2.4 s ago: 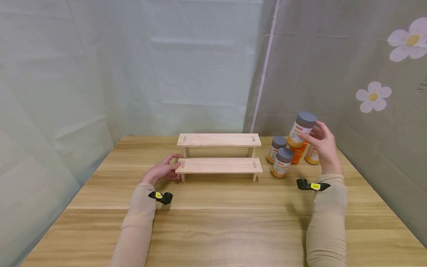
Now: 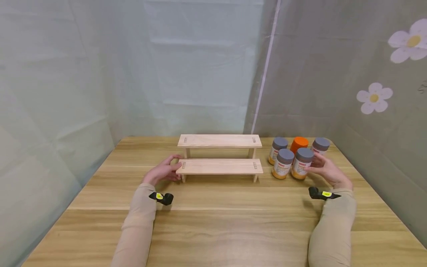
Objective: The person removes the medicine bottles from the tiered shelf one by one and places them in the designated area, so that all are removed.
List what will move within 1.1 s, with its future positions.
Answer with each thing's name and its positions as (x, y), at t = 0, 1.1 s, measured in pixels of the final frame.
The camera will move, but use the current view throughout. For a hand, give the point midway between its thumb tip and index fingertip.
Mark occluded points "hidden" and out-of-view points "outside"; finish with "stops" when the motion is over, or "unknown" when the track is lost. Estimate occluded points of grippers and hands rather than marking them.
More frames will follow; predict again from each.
right hand: (299, 160) (306, 153)

